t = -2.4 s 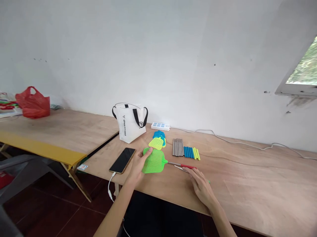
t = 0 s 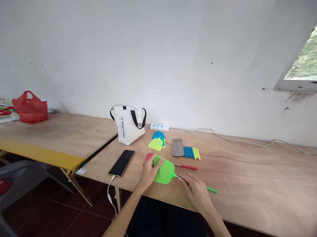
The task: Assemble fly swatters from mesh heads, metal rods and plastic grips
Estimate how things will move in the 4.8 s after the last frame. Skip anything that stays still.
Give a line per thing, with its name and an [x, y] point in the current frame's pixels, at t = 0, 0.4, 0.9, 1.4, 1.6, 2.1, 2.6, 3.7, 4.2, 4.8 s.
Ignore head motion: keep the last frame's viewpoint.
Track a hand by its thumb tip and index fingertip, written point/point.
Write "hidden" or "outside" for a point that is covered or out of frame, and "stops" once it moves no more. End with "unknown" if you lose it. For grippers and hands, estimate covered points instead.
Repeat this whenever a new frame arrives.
green mesh swatter head: [164, 170] [165, 173] [165, 172] [164, 172] [163, 171] [161, 172] [158, 164] [148, 143] [153, 150] [163, 153]
metal rod with green grip: [196, 183] [197, 190] [200, 187] [198, 189] [197, 187] [196, 193] [186, 177] [177, 175] [182, 174] [189, 173]
left hand: [164, 159]/[161, 164] [165, 163]/[161, 168] [164, 157]/[161, 164] [164, 159]/[161, 165] [163, 158]/[160, 165] [162, 158]/[161, 163] [152, 152]/[158, 158] [162, 156]/[164, 159] [171, 162]/[173, 166] [178, 174]/[178, 169]
right hand: [181, 178]/[176, 177] [181, 181]/[179, 188] [182, 180]/[179, 179] [180, 181]/[175, 177] [181, 181]/[176, 180] [181, 185]/[172, 176] [187, 178]/[184, 180] [179, 180]/[177, 187] [185, 178]/[179, 175] [188, 175]/[183, 171]

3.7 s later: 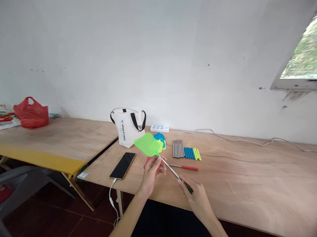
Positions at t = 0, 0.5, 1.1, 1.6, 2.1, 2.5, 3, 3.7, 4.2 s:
green mesh swatter head: [149, 145] [147, 153] [163, 155] [165, 167] [163, 167] [153, 166] [151, 168] [159, 169] [159, 169]
metal rod with green grip: [177, 176] [178, 175] [189, 174] [201, 185] [198, 185] [183, 172] [180, 174] [187, 173] [187, 173]
left hand: [163, 158]/[164, 161] [172, 164]/[173, 168] [178, 176]/[179, 171] [165, 160]/[166, 163] [166, 161]/[166, 163] [154, 160]/[151, 159] [150, 162]/[152, 159] [151, 163]/[154, 161] [150, 163]/[155, 161]
right hand: [180, 181]/[178, 189] [186, 180]/[179, 176] [189, 176]/[184, 172] [187, 179]/[183, 178] [186, 178]/[183, 179] [196, 176]/[192, 174] [194, 176]/[191, 174] [195, 175]/[195, 168] [200, 173]/[198, 168]

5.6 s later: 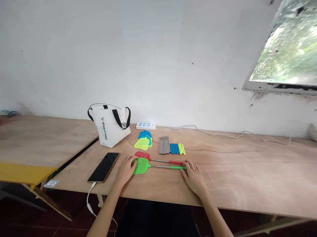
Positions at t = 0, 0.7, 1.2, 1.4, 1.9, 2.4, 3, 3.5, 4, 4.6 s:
green mesh swatter head: [141, 166] [141, 166] [141, 166] [141, 166] [141, 166] [145, 171] [130, 167] [129, 166] [134, 174] [134, 173]
metal rod with green grip: [169, 167] [169, 167] [169, 167] [169, 167] [169, 167] [172, 172] [176, 172] [183, 168] [177, 174] [174, 176]
left hand: [136, 160]/[139, 159] [142, 162]/[144, 162] [142, 162]/[145, 161] [142, 162]/[145, 161] [142, 162]/[145, 161] [151, 163]/[152, 162] [156, 168]/[156, 171] [155, 166]/[152, 169] [164, 172]/[163, 175] [163, 173]/[161, 175]
right hand: [182, 169]/[183, 166] [183, 170]/[183, 166] [183, 170]/[183, 166] [183, 169]/[183, 166] [183, 169]/[182, 166] [181, 170]/[179, 170] [179, 170]/[177, 171] [196, 167]/[196, 169] [175, 171]/[173, 172] [172, 174]/[171, 176]

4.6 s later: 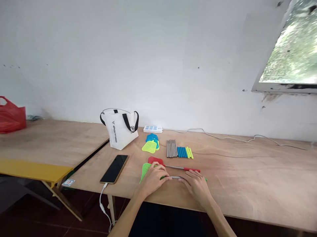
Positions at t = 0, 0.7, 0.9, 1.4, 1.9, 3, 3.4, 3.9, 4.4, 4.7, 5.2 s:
green mesh swatter head: [148, 173] [130, 164] [130, 164] [129, 163] [133, 163] [144, 174] [144, 173] [144, 175] [146, 174] [145, 171] [146, 171]
metal rod with green grip: [186, 178] [187, 170] [187, 170] [188, 169] [185, 169] [181, 177] [180, 175] [179, 175] [182, 178] [180, 176] [180, 175]
red fly swatter: [171, 167] [171, 167] [171, 167] [171, 167] [171, 167] [171, 167] [171, 167] [172, 168] [177, 159] [177, 157] [171, 165]
left hand: [172, 177]/[170, 179] [153, 165]/[152, 168] [155, 166]/[151, 168] [152, 162]/[149, 168] [158, 164]/[155, 168] [171, 176]/[167, 179] [169, 175]/[165, 178] [168, 176]/[165, 177] [169, 178]/[167, 180] [166, 172]/[165, 174] [168, 168]/[171, 161]
right hand: [180, 178]/[180, 179] [209, 172]/[207, 174] [210, 171]/[209, 176] [210, 169]/[211, 175] [202, 170]/[202, 175] [182, 177]/[181, 177] [186, 176]/[187, 178] [191, 171]/[189, 171] [198, 166]/[196, 167] [198, 165]/[197, 166] [195, 168]/[192, 170]

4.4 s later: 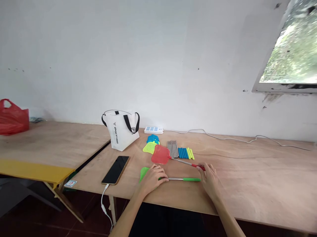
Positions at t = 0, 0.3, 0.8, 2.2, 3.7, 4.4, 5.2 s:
red fly swatter: [177, 160] [178, 158] [173, 166] [175, 170] [178, 178] [186, 172] [177, 174]
left hand: [170, 179]/[168, 181] [167, 173]/[166, 175] [169, 169]/[172, 162] [164, 168]/[160, 172] [180, 178]/[175, 183] [159, 171]/[152, 177] [145, 170]/[138, 178]
right hand: [199, 167]/[197, 168] [199, 166]/[198, 167] [196, 169]/[193, 171] [204, 171]/[204, 174] [185, 179]/[187, 183] [233, 178]/[233, 176] [228, 177]/[239, 186]

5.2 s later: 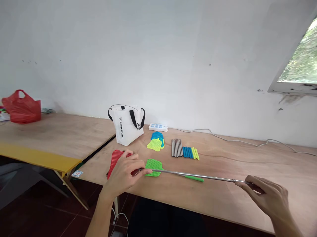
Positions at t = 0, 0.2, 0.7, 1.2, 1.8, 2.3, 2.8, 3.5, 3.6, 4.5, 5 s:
green mesh swatter head: [153, 168] [153, 168] [153, 168] [153, 168] [153, 168] [153, 168] [153, 168] [153, 168] [153, 168] [200, 139] [232, 156]
metal rod with green grip: [184, 176] [184, 176] [184, 176] [184, 176] [184, 176] [184, 176] [184, 176] [184, 176] [184, 176] [225, 162] [248, 176]
red fly swatter: [184, 174] [186, 174] [184, 174] [177, 182] [180, 173] [178, 173] [171, 180] [174, 171] [174, 171] [216, 153] [239, 168]
left hand: [150, 167]/[142, 175] [155, 166]/[146, 175] [166, 168]/[155, 175] [182, 181]/[171, 185] [167, 168]/[160, 173] [176, 174]/[169, 178] [176, 181]/[167, 183] [170, 171]/[173, 171] [170, 171]/[173, 172] [161, 160]/[164, 160] [167, 169]/[170, 167]
right hand: [237, 181]/[248, 191] [234, 180]/[246, 190] [218, 178]/[233, 188] [186, 179]/[187, 189] [211, 177]/[219, 188] [197, 178]/[204, 188] [181, 181]/[183, 186] [186, 176]/[184, 174] [186, 176]/[184, 174] [230, 169]/[226, 166] [243, 179]/[244, 173]

